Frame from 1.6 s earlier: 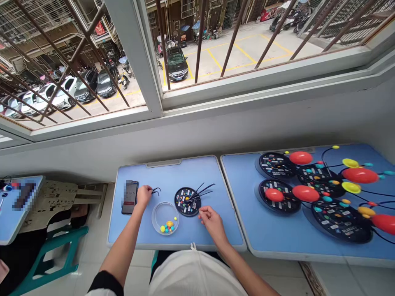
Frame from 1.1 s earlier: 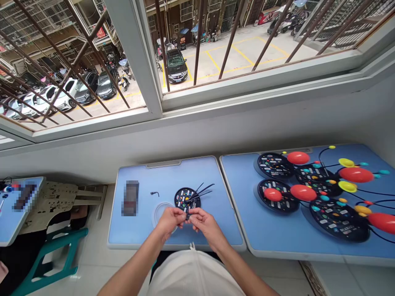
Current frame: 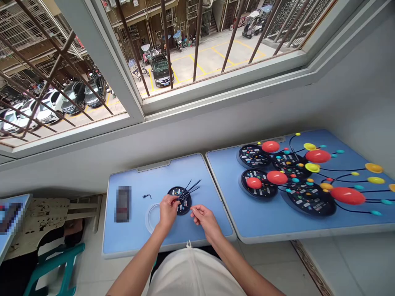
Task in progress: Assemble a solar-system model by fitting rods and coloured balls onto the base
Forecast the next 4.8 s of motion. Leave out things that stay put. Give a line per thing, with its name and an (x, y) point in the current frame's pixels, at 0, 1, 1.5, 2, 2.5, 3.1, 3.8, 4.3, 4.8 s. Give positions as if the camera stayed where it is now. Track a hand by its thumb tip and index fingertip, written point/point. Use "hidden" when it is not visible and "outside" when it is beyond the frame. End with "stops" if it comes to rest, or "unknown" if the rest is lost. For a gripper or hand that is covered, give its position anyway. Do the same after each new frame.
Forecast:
short bent black rod: (147, 196) (147, 196) (147, 196) (167, 203) (176, 199) (178, 198) (177, 195) hidden hidden
large red sun ball: (254, 183) (254, 183) (254, 183) (254, 183) (254, 183) (254, 183) (254, 183) (254, 181) (244, 188)
left hand: (177, 202)/(180, 199) (175, 204)/(178, 197) (146, 197)/(146, 196) (170, 202)/(169, 200) (176, 202)/(177, 199) (178, 201)/(180, 199) (177, 197)/(178, 195) (175, 207)/(174, 203) (174, 214)/(176, 212)
right hand: (191, 207)/(192, 211) (189, 206)/(191, 210) (187, 209)/(189, 213) (187, 209)/(188, 212) (190, 210)/(192, 214) (190, 209)/(192, 213) (204, 208)/(206, 214) (255, 189)/(259, 178) (242, 190)/(245, 183)

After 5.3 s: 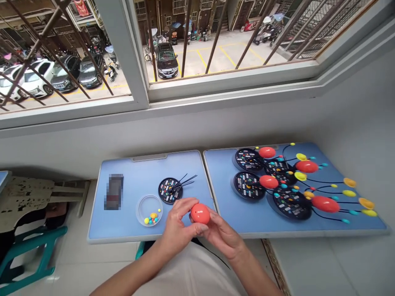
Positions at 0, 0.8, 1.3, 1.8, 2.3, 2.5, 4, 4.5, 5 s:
large red sun ball: (200, 215) (176, 193) (171, 189) (173, 194) (174, 194) (173, 193) hidden (204, 231) (196, 220)
left hand: (207, 225)/(201, 202) (169, 197)/(169, 189) (173, 196)/(175, 191) (175, 195)/(176, 190) (174, 195)/(176, 191) (174, 194)/(177, 192) (153, 198)/(157, 195) (147, 240)/(150, 234) (156, 221)/(161, 215)
right hand: (207, 213)/(197, 210) (174, 199)/(175, 188) (172, 188)/(171, 182) (172, 197)/(169, 190) stops

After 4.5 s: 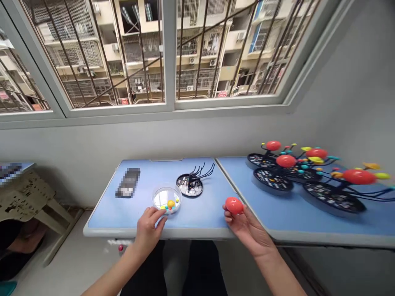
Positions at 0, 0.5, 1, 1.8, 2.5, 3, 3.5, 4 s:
large red sun ball: (234, 206) (223, 190) (197, 197) (200, 188) (197, 179) (198, 178) (193, 179) (194, 180)
left hand: (164, 215)/(168, 211) (175, 197)/(181, 191) (178, 186)/(185, 184) (186, 186)/(188, 178) (190, 185)/(194, 185) (192, 186)/(195, 187) stops
right hand: (241, 205)/(231, 204) (227, 185)/(219, 186) (195, 191)/(195, 191) (197, 176)/(191, 180) (188, 177)/(187, 170) (186, 176)/(185, 173) (177, 180)/(182, 177) (178, 180)/(185, 179)

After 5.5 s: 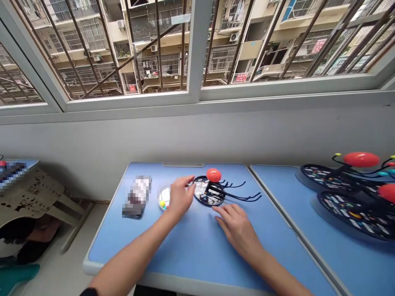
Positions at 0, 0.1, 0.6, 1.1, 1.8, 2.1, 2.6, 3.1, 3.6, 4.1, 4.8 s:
yellow planet ball: (162, 204) (162, 204) (162, 204) (166, 207) (260, 213) (259, 236) (261, 224) (255, 220) (248, 223) (245, 227) (241, 224)
long curved black rod: (241, 198) (241, 198) (241, 198) (241, 198) (241, 198) (234, 211) (224, 210) (222, 211) (220, 211) stops
left hand: (193, 185)/(196, 177) (181, 190)/(186, 184) (165, 218)/(174, 213) (183, 260)/(196, 257) (217, 222)/(220, 209) (225, 225)/(230, 212) (245, 229)/(252, 230) (241, 228)/(249, 231) (241, 229)/(248, 236) (239, 230)/(245, 239) (237, 227)/(245, 238)
right hand: (218, 214)/(212, 210) (217, 212)/(211, 209) (179, 204)/(175, 208) (169, 212)/(165, 210) (260, 214)/(256, 212) (259, 235)/(253, 233) (267, 225)/(255, 217) (258, 220)/(254, 217) (246, 224)/(244, 217) (244, 231)/(242, 224) (238, 228)/(237, 222)

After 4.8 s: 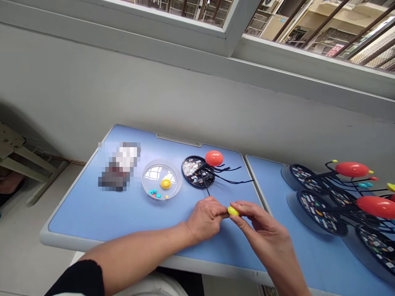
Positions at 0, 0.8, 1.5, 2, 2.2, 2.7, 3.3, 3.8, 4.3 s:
yellow planet ball: (233, 211) (246, 199) stops
orange ringed planet ball: (165, 183) (165, 182) (245, 224) (269, 179) (274, 192) (288, 208) (269, 184) (258, 183) (250, 184)
long curved black rod: (208, 192) (225, 194) stops
long curved black rod: (234, 182) (234, 182) (234, 182) (235, 175) (236, 184) (214, 180) (214, 174) (215, 176) (211, 176)
left hand: (226, 212)/(230, 223) (165, 182)/(169, 180) (264, 235)/(250, 223) (216, 199)/(225, 195) (220, 203)/(230, 198) (231, 198)/(238, 194) (238, 188)/(245, 187) (242, 188)/(247, 191) (239, 187)/(246, 194)
right hand: (232, 216)/(231, 209) (261, 214)/(260, 199) (257, 237)/(256, 226) (276, 177)/(267, 180) (281, 187)/(270, 190) (295, 209)/(278, 205) (277, 188)/(268, 181) (261, 189)/(258, 180) (250, 189)/(248, 182)

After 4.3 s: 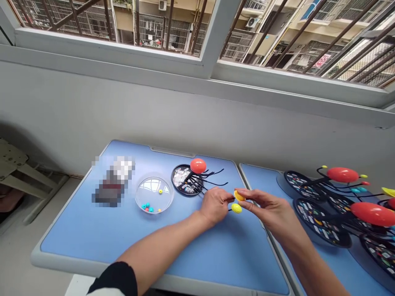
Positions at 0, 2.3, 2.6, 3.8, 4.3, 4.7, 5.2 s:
small teal planet ball: hidden (161, 188) (184, 204) (235, 180) (229, 181) stops
long curved black rod: (204, 188) (226, 192) stops
left hand: (231, 199)/(239, 205) (162, 186)/(162, 193) (184, 203)/(185, 210) (225, 184)/(232, 189) (223, 186)/(228, 192) (223, 187)/(229, 194) (222, 191)/(229, 194)

